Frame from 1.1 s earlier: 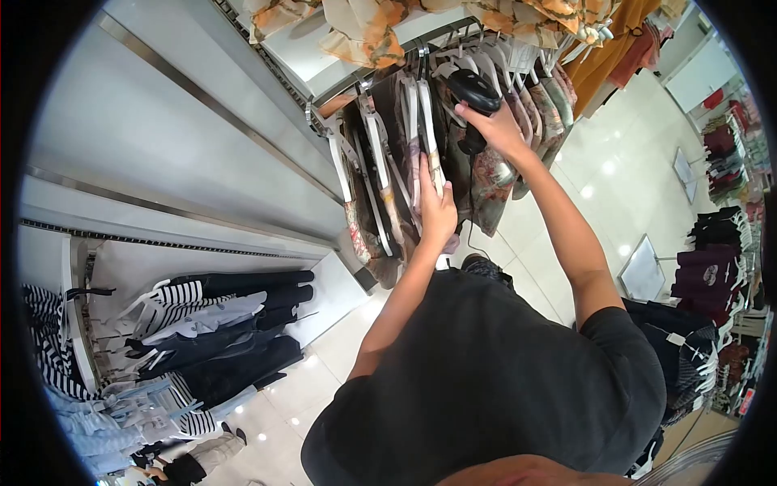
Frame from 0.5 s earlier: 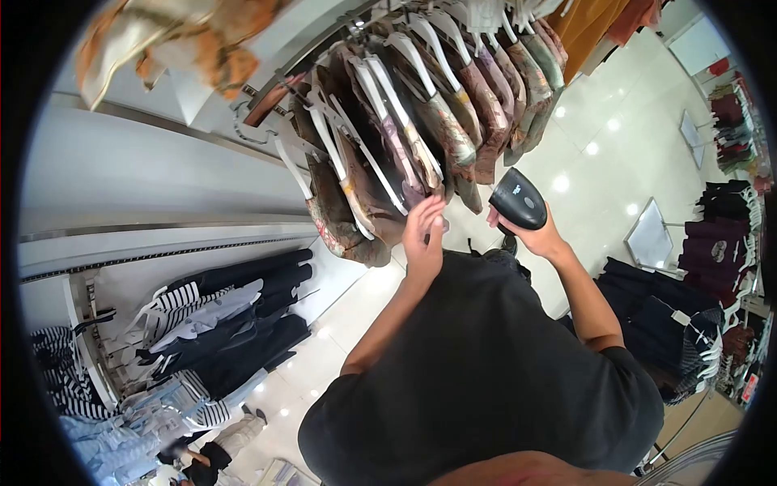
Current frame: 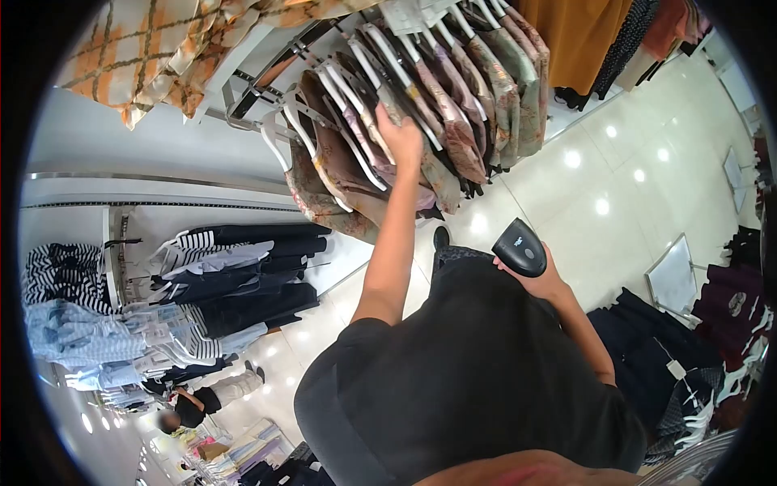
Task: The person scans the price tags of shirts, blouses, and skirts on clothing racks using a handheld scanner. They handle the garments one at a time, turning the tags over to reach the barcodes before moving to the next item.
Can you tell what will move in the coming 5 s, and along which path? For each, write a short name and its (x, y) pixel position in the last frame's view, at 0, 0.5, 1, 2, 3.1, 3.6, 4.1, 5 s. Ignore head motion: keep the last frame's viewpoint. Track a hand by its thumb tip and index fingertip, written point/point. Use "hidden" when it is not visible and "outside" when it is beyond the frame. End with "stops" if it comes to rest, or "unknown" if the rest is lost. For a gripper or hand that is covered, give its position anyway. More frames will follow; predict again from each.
black handheld barcode scanner: (520, 248) (556, 230) (528, 166) (695, 165) (717, 86) (729, 89) hidden hidden
left hand: (405, 117)/(385, 97) (433, 158)/(414, 143) (467, 157)/(468, 145) (644, 85)/(643, 79) (686, 64)/(684, 66) (702, 45)/(701, 45) unknown
right hand: (499, 271)/(505, 251) (537, 248)/(543, 240) (512, 182)/(518, 183) (688, 165)/(685, 170) (713, 84)/(712, 85) (727, 88)/(727, 91) unknown

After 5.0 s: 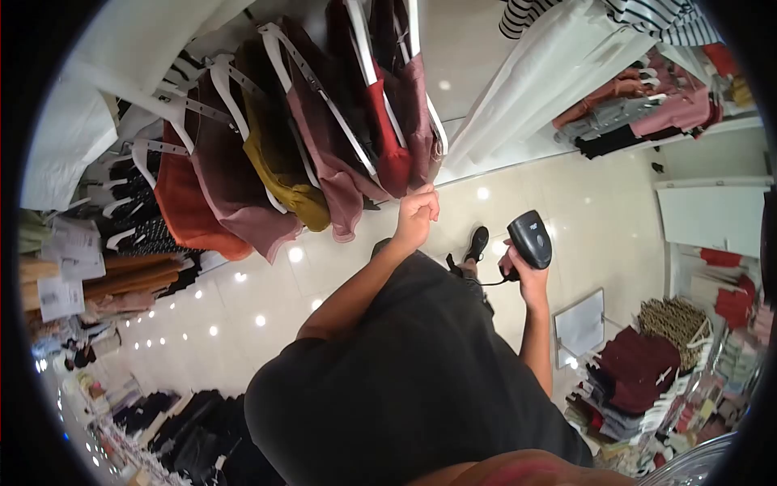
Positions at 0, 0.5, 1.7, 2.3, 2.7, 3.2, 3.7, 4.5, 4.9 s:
black handheld barcode scanner: (529, 239) (578, 181) (521, 200) (488, 170) (482, 129) (510, 136) (463, 169) (588, 234) (638, 240)
red top on a white hanger: (386, 131) (386, 131) (386, 131) (386, 131) (367, 92) (375, 109) (405, 179) (524, 262) (593, 270)
left hand: (433, 205)/(430, 217) (467, 219)/(476, 227) (428, 271)/(431, 268) (389, 115)/(351, 89) (381, 122)/(360, 75) (385, 138)/(365, 84) (452, 229)/(431, 194) (526, 276)/(502, 262) (611, 237)/(602, 233)
right hand: (508, 249)/(507, 242) (569, 192)/(564, 189) (520, 231)/(517, 219) (495, 198)/(483, 181) (489, 158)/(474, 140) (501, 172)/(490, 152) (454, 204)/(421, 173) (581, 264)/(568, 243) (634, 270)/(628, 242)

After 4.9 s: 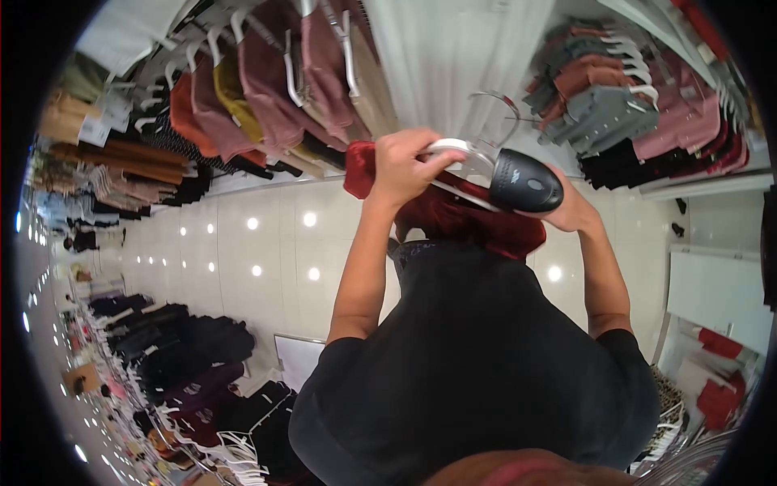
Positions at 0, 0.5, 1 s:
black handheld barcode scanner: (524, 182) (598, 216) (570, 186)
red top on a white hanger: (455, 209) (478, 154) (437, 168)
left hand: (457, 153)/(443, 146) (483, 93)/(466, 98) (412, 113)/(402, 112)
right hand: (519, 224)/(509, 182) (578, 226)/(585, 202) (548, 203)/(535, 177)

